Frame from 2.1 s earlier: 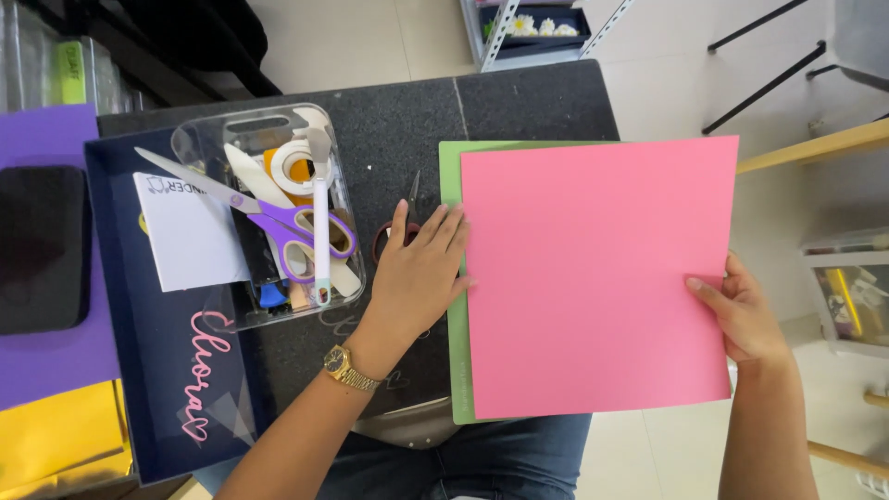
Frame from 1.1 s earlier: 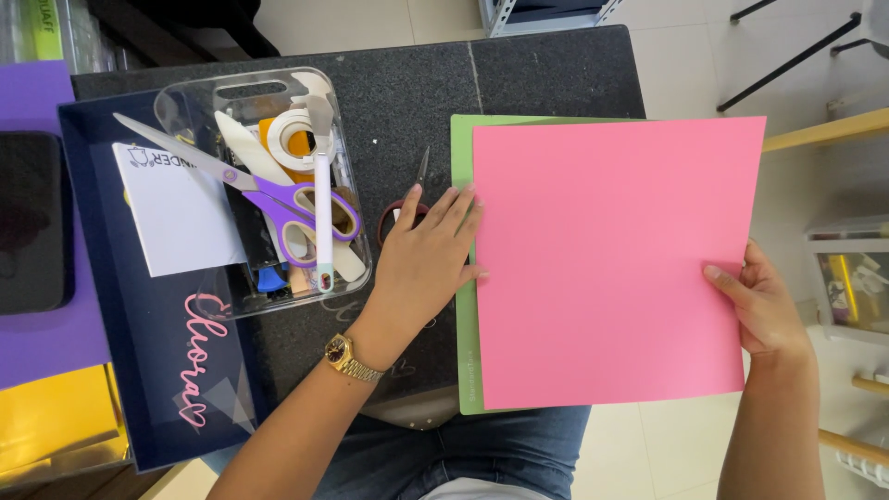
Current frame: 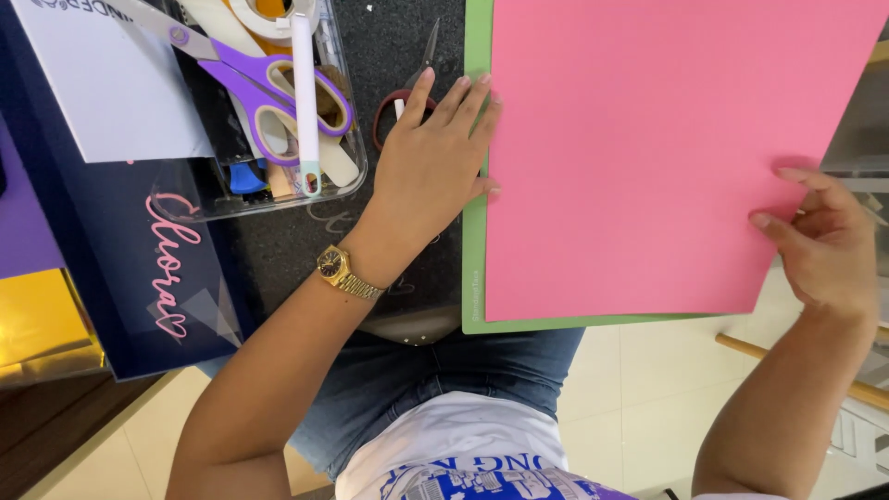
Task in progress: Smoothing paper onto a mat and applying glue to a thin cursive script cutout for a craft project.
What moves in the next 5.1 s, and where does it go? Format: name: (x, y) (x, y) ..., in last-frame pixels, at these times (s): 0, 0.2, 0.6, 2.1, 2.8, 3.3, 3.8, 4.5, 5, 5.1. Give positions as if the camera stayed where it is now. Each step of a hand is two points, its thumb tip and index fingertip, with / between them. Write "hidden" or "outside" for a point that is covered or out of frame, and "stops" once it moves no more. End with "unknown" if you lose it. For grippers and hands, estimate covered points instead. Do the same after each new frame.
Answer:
pink cardstock sheet: (660, 150) (662, 145) (658, 145) (638, 163) (677, 186) (675, 200) (675, 200) (675, 200) (724, 212) (737, 228)
green cutting mat: (625, 156) (625, 156) (625, 156) (625, 156) (625, 156) (625, 156) (625, 156) (625, 156) (701, 194) (716, 211)
left hand: (488, 186)/(493, 98) (488, 187)/(493, 96) (487, 184)/(494, 96) (486, 184)/(493, 93) (495, 185)/(499, 78) (494, 182)/(490, 71) (489, 106)/(479, 34) (467, 95)/(475, 28) (560, 201)/(545, 156) (561, 253)/(549, 204)
right hand: (753, 219)/(779, 175) (752, 208)/(777, 167) (753, 212)/(779, 171) (737, 211)/(743, 172) (525, 173)/(505, 122) (512, 47)/outside (531, 68)/(500, 10) (530, 316)/(496, 279) (704, 286)/(712, 272) (725, 286)/(744, 267)

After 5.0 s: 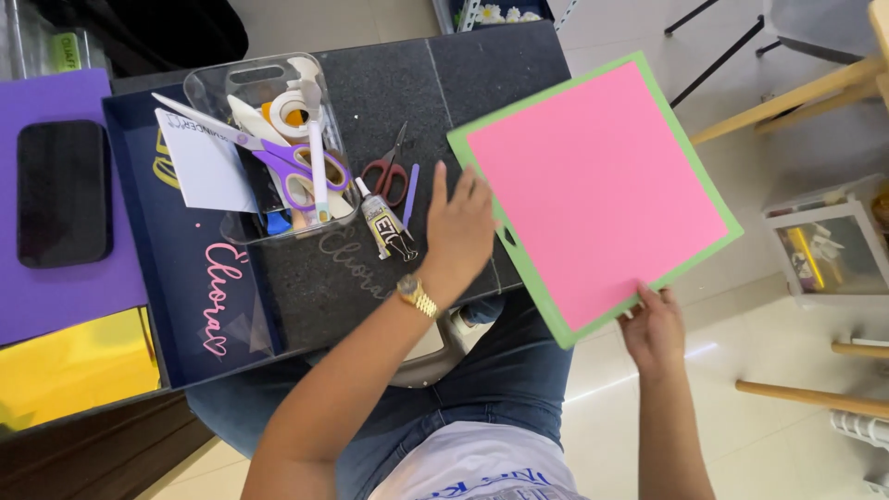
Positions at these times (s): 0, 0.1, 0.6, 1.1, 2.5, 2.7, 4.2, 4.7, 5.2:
pink cardstock sheet: (594, 190) (611, 202) (551, 189) (538, 166) (591, 202) (591, 202) outside outside outside
green cutting mat: (593, 193) (609, 204) (555, 198) (540, 174) (594, 203) (594, 203) outside outside outside
left hand: (505, 221)/(488, 193) (515, 260)/(498, 226) (515, 320)/(525, 299) (510, 314)/(526, 294) (536, 311)/(542, 281) (538, 308)/(544, 279) (137, 69)/outside outside outside
right hand: (647, 283)/(650, 271) (664, 281)/(675, 264) (619, 210)/(625, 176) (453, 187)/(445, 169) (494, 147)/(479, 133) (475, 124)/(481, 86) unknown

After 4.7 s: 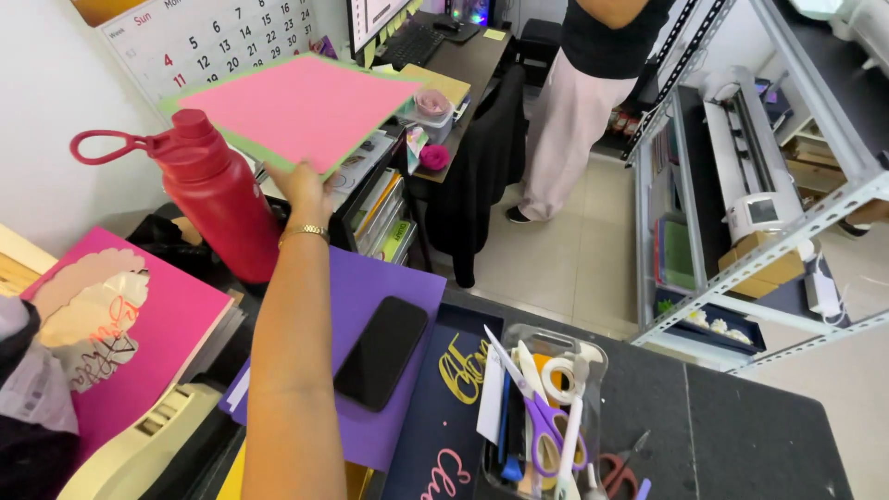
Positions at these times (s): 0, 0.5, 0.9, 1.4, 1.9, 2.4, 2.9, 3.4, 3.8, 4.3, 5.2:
pink cardstock sheet: (299, 107) (305, 139) (298, 238) hidden hidden hidden hidden hidden hidden hidden hidden
green cutting mat: (296, 110) (305, 141) (297, 244) hidden hidden hidden hidden hidden hidden hidden hidden
pink script name cutout: (447, 482) (447, 482) (447, 482) (447, 482) (447, 482) (447, 482) (433, 497) outside outside outside outside
clear script name cutout: (546, 499) (546, 499) (546, 499) (546, 499) outside outside outside outside stops
left hand: (304, 160)/(266, 157) (277, 172)/(286, 197) (427, 337)/(418, 302) outside outside outside outside/(446, 454) (453, 482)/(452, 481) (440, 499)/outside outside outside

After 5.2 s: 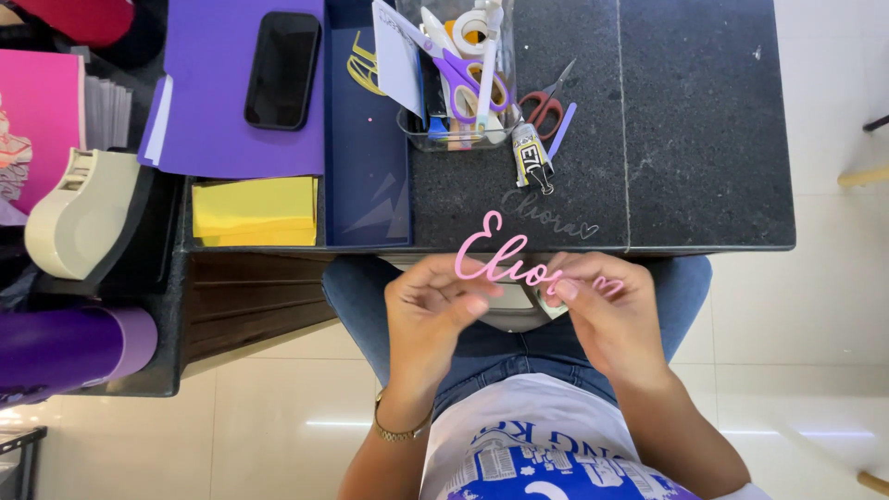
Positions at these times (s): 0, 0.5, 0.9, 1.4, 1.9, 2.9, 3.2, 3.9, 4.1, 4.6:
pink script name cutout: (531, 268) (481, 286) (422, 300) (410, 316) (491, 270) (536, 326) (514, 326) (457, 301) (472, 320) (520, 335)
glue tube with binder clip: (529, 156) (529, 156) (529, 156) (526, 144) (669, 183) (530, 283) (506, 281) (451, 262) (461, 269) (522, 283)
small white glue cap: (517, 114) (517, 114) (517, 114) (529, 106) (631, 226) (549, 327) (579, 277) (644, 168) (647, 160) (654, 159)
left hand: (494, 299)/(480, 267) (503, 293)/(505, 268) (433, 302)/(428, 270) (417, 317)/(416, 292) (527, 286)/(521, 269) (558, 332)/(553, 328) (529, 334)/(534, 327) (453, 303)/(459, 292) (479, 319)/(481, 304) (540, 345)/(540, 317)
right hand: (549, 285)/(546, 286) (505, 311)/(530, 296) (580, 172)/(575, 154) (550, 140)/(526, 145) (666, 196)/(667, 179) (558, 323)/(554, 350) (528, 330)/(532, 339) (650, 174)/(654, 159) (630, 183)/(639, 156) (521, 320)/(511, 299)

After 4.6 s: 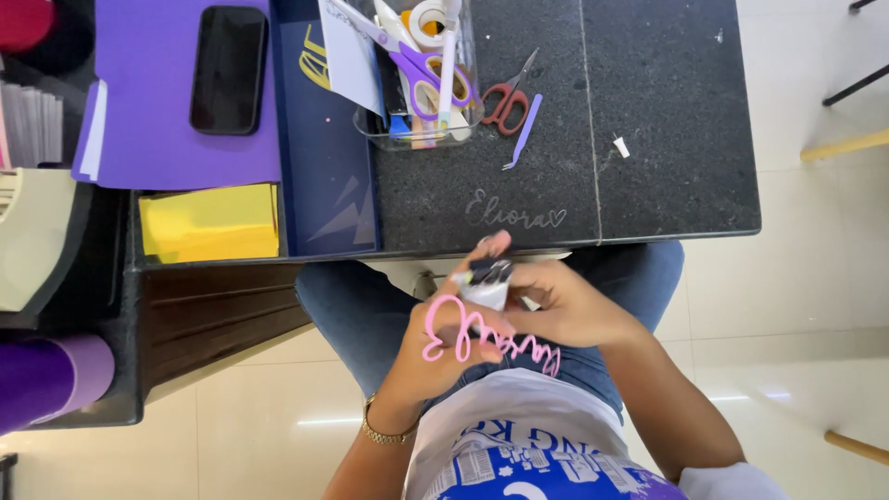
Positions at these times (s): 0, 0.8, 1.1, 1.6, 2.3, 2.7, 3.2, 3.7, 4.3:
pink script name cutout: (486, 342) (536, 382) (534, 375) (541, 362) (524, 352) (537, 363) (544, 356) stops
glue tube with binder clip: (486, 287) (649, 413) (616, 385) (658, 336) (624, 334) (632, 386) (626, 396) (625, 393) (633, 392)
left hand: (506, 353)/(505, 324) (558, 418)/(555, 304) (548, 398)/(545, 289) (505, 338)/(544, 297) (526, 340)/(534, 315) (539, 360)/(553, 324) (544, 372)/(561, 336) stops
right hand: (489, 324)/(477, 304) (639, 434)/(617, 383) (611, 401)/(593, 357) (690, 349)/(641, 320) (617, 349)/(610, 317) (628, 400)/(635, 362) (627, 415)/(643, 375) (630, 406)/(645, 365) (635, 407)/(651, 368)

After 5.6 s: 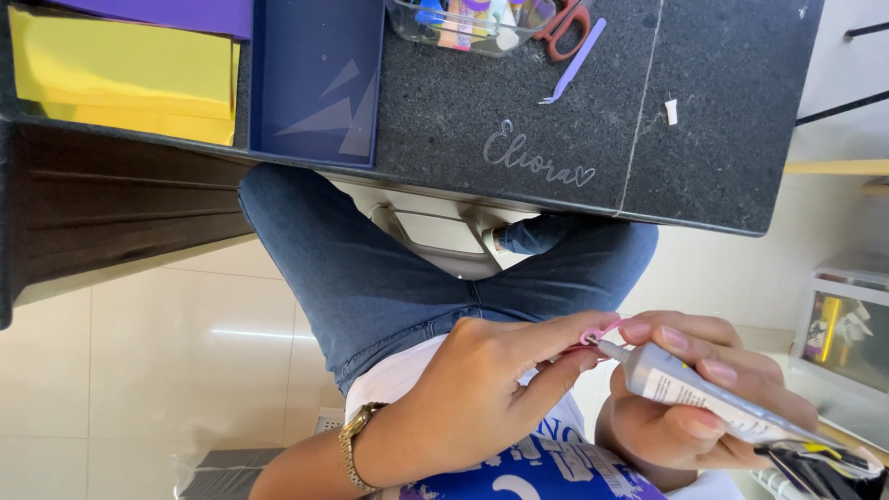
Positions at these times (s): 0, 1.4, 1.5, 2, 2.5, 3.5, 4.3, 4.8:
glue tube with binder clip: (708, 403) (712, 398) (713, 398) (710, 397) (725, 394) (744, 390) (737, 387) (731, 397)
left hand: (588, 357)/(617, 315) (590, 355)/(615, 312) (589, 356)/(616, 311) (585, 354)/(615, 308) (584, 354)/(614, 312) (581, 353)/(615, 316) (576, 353)/(606, 311) (571, 349)/(602, 308)
right hand: (707, 427)/(720, 379) (709, 420)/(724, 371) (708, 422)/(723, 373) (708, 418)/(720, 372) (720, 414)/(734, 370) (742, 401)/(757, 367) (737, 393)/(750, 363) (725, 410)/(739, 371)

